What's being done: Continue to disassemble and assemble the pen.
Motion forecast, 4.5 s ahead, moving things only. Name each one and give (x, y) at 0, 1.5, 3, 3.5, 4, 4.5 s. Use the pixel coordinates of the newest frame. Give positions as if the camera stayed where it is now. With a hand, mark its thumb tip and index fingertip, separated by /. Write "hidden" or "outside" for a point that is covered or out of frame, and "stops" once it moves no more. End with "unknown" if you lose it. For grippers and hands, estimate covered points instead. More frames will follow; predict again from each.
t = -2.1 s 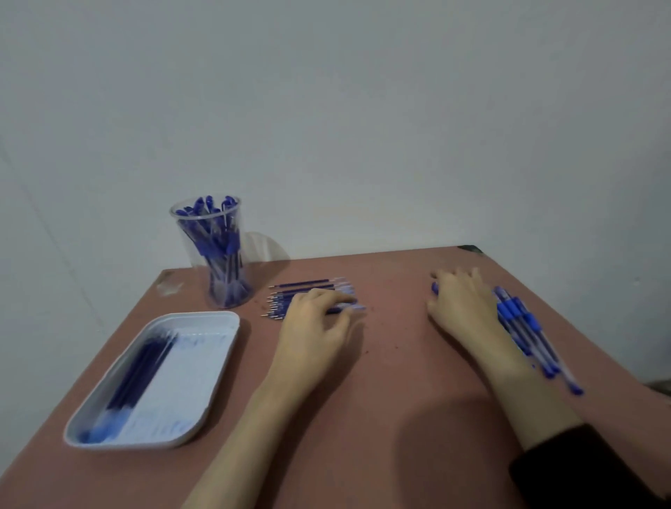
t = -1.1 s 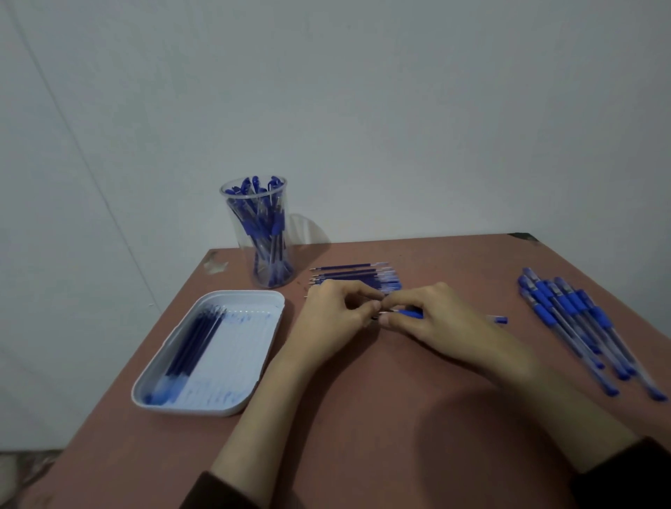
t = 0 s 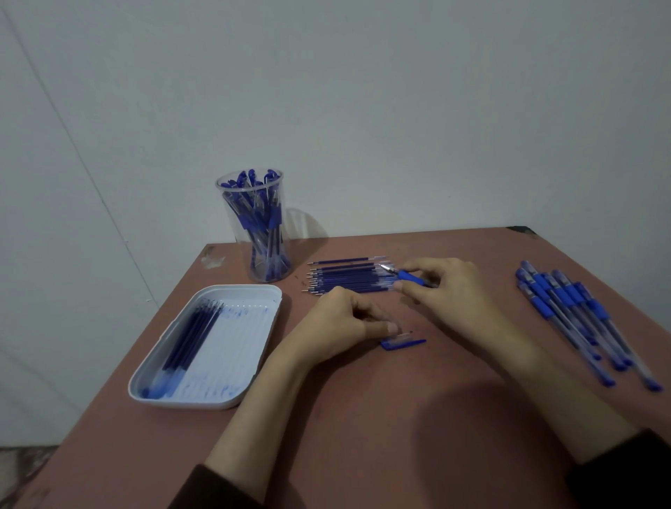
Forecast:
clear pen with blue grip: (428, 283) (405, 285) (423, 286) (425, 280) (455, 268) (439, 275)
metal pen tip cone: (388, 269) (368, 271) (388, 323) stops
blue ink refill: hidden hidden (378, 281) (368, 284) (347, 259) (351, 259)
left hand: (396, 327)/(398, 326) (373, 267)/(373, 254) (386, 288)/(383, 268) (378, 284)/(382, 265) (322, 261)/(326, 259) (331, 252)/(336, 252)
right hand: (395, 283)/(391, 274) (377, 279)/(377, 281) (389, 287)/(391, 279) (402, 284)/(393, 275) (435, 263)/(429, 258) (416, 266)/(413, 266)

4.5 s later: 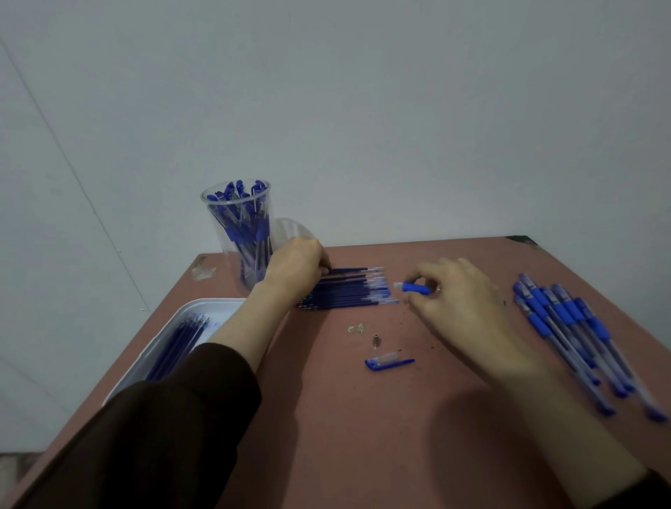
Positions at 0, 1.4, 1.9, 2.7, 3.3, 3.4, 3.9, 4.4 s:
clear pen with blue grip: (430, 291) (380, 322) (389, 311) (401, 303) (396, 304) (401, 297) (404, 288) (401, 301)
metal pen tip cone: (376, 341) (376, 341) (376, 341) (376, 341) (376, 341) (376, 341) (376, 340) (347, 280)
blue ink refill: hidden (194, 352) (289, 298) (314, 277) (340, 284) (362, 277) (380, 261) hidden
left hand: (322, 264)/(327, 264) (193, 334)/(183, 338) (292, 275)/(291, 258) (311, 268)/(304, 263) (349, 283)/(345, 272) (357, 290)/(357, 273) (382, 337)/(383, 328) (344, 282)/(347, 276)
right hand: (406, 281)/(403, 280) (353, 319)/(353, 320) (368, 310)/(363, 306) (377, 301)/(370, 295) (371, 300)/(365, 290) (376, 291)/(367, 285) (388, 275)/(379, 278) (376, 298)/(368, 287)

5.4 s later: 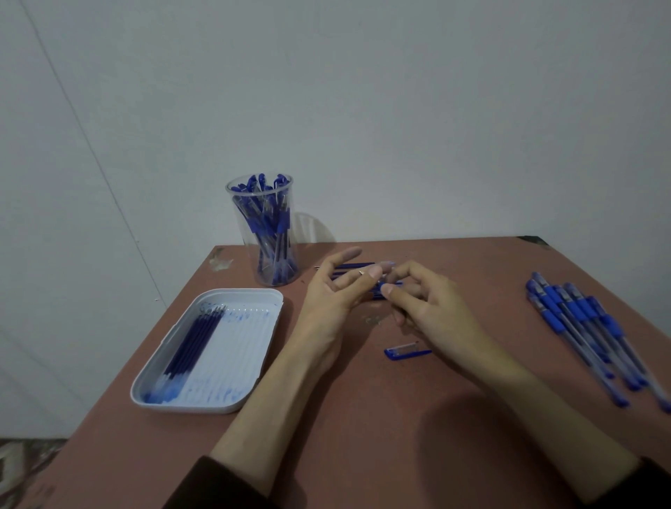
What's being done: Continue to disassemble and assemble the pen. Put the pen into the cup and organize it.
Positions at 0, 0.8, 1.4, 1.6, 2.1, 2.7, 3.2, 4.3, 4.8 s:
clear pen with blue grip: (411, 294) (407, 294) (406, 297) (407, 300) (422, 300) (431, 287) (418, 299) (382, 300) (237, 130)
clear pen cap with blue clip: (405, 352) (405, 352) (405, 352) (405, 352) (405, 352) (365, 298) (369, 299) (346, 260) (214, 79)
metal pen tip cone: (369, 274) (369, 267) (370, 267) (371, 267) (383, 260) (384, 278) (375, 298) hidden hidden
left hand: (380, 270)/(368, 248) (384, 266)/(386, 268) (385, 262)/(386, 268) (381, 273)/(389, 274) (392, 278)/(391, 265) (377, 306)/(373, 297) (385, 304)/(383, 294) (352, 265)/(350, 249) (224, 86)/(218, 61)
right hand: (381, 284)/(383, 289) (383, 277)/(382, 281) (384, 280)/(383, 281) (385, 280)/(384, 282) (396, 271)/(397, 275) (401, 287)/(396, 280) (403, 305)/(385, 296) (369, 297)/(359, 277) (361, 311)/(357, 288)

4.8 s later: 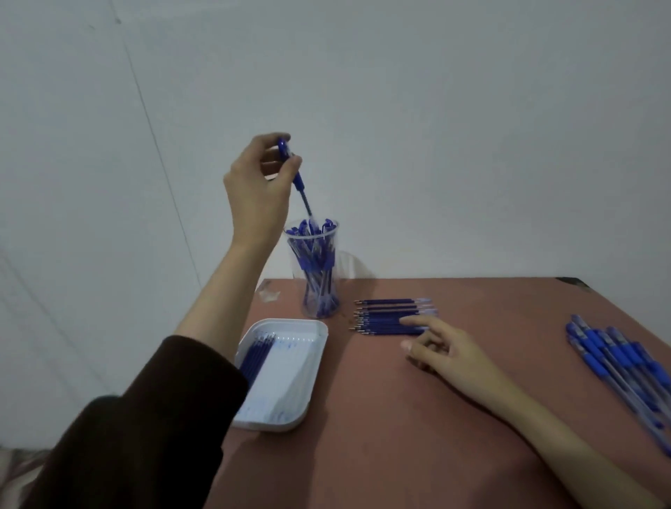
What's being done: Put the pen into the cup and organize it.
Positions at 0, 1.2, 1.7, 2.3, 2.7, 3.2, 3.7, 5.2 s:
clear pen with blue grip: (301, 189) (333, 253) hidden hidden hidden hidden hidden hidden
clear pen with blue grip: hidden hidden (614, 357) (601, 357) (474, 337) (452, 354) (476, 330) (452, 334)
clear pen cap with blue clip: hidden hidden (578, 329) (560, 331) (430, 325) (408, 342) (411, 350) (411, 361)
metal pen tip cone: hidden hidden hidden hidden hidden hidden (440, 312) (420, 302)
left hand: (294, 157)/(290, 139) (345, 217)/(346, 215) (437, 328)/(446, 320) (418, 323)/(426, 316) (413, 318)/(420, 309) (417, 334)/(423, 335) (416, 352)/(418, 340) (418, 311)/(412, 283)
right hand: (401, 345)/(397, 324) (416, 331)/(412, 317) (585, 329)/(583, 319) (566, 327)/(581, 341) (437, 327)/(433, 324) (409, 344)/(401, 335) (450, 325)/(451, 318) (429, 315)/(422, 319)

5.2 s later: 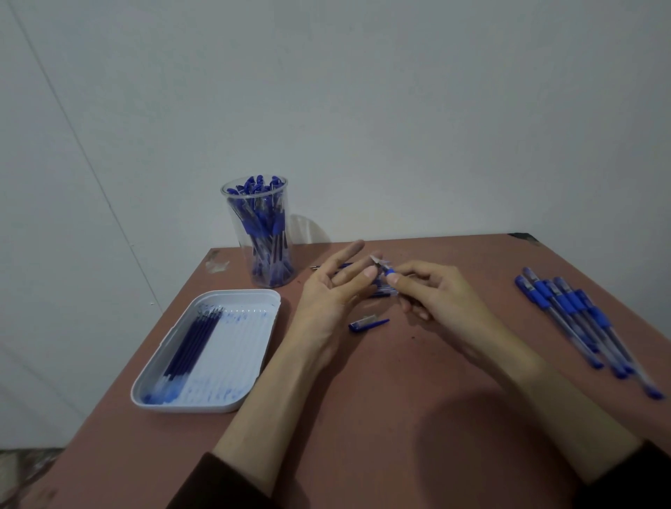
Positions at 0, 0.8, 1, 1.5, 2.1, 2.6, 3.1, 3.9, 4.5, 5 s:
clear pen with blue grip: (410, 293) (433, 281) (430, 287) (435, 287) (458, 280) (443, 286) (409, 301) (409, 304) (419, 294) (418, 295)
metal pen tip cone: (376, 261) (395, 339) stops
blue ink refill: hidden (401, 260) (388, 280) (373, 292) (357, 253) (355, 263) stops
blue ink refill: hidden hidden hidden hidden hidden hidden hidden (271, 274) (337, 267) (344, 270)
left hand: (375, 271)/(369, 242) (403, 349)/(410, 328) (389, 294)/(380, 287) (385, 295)/(384, 277) (336, 254)/(341, 251) (342, 265)/(343, 254) (231, 314)/(226, 311) (268, 262)/(270, 256) (333, 262)/(321, 253) (347, 266)/(336, 257)
right hand: (386, 275)/(379, 280) (409, 271)/(406, 275) (402, 288)/(404, 287) (414, 292)/(405, 287) (439, 278)/(431, 275) (421, 281)/(417, 280) (390, 303)/(383, 295) (386, 304)/(382, 300) (395, 289)/(388, 285) (391, 293)/(386, 284)

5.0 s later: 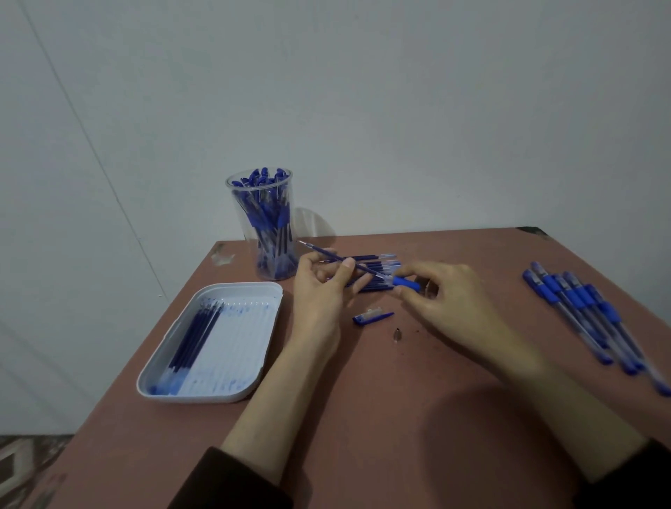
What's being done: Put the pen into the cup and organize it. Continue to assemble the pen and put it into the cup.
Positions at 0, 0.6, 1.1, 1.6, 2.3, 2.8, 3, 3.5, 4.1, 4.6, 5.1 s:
clear pen with blue grip: (423, 289) (452, 266) (430, 280) (417, 285) (411, 297) (412, 299) (412, 303) (433, 290) (433, 289) (416, 295) (415, 294)
clear pen cap with blue clip: (370, 316) (370, 316) (370, 316) (370, 316) (370, 316) (370, 316) (370, 316) (370, 316) (361, 298) stops
metal pen tip cone: (397, 335) (399, 334) (374, 266) (379, 268) (374, 258) (372, 257) (374, 258) (395, 252) (385, 293) (373, 298) (371, 298)
blue ink refill: (348, 262) (450, 259) hidden hidden hidden hidden hidden hidden hidden hidden hidden
left hand: (351, 259)/(341, 250) (407, 341)/(411, 329) (373, 268)/(373, 253) (382, 275)/(376, 251) (391, 253)/(393, 253) (385, 250)/(391, 260) (385, 256)/(398, 263) (386, 292)/(379, 274) (376, 305)/(375, 294) (389, 304)/(388, 293) (388, 305)/(387, 290)
right hand: (395, 286)/(390, 277) (443, 233)/(426, 234) (400, 277)/(395, 269) (394, 278)/(397, 279) (385, 269)/(380, 276) (384, 270)/(382, 277) (387, 278)/(381, 284) (409, 268)/(404, 267) (408, 296)/(391, 289) (394, 298)/(394, 299) (388, 298)/(388, 299)

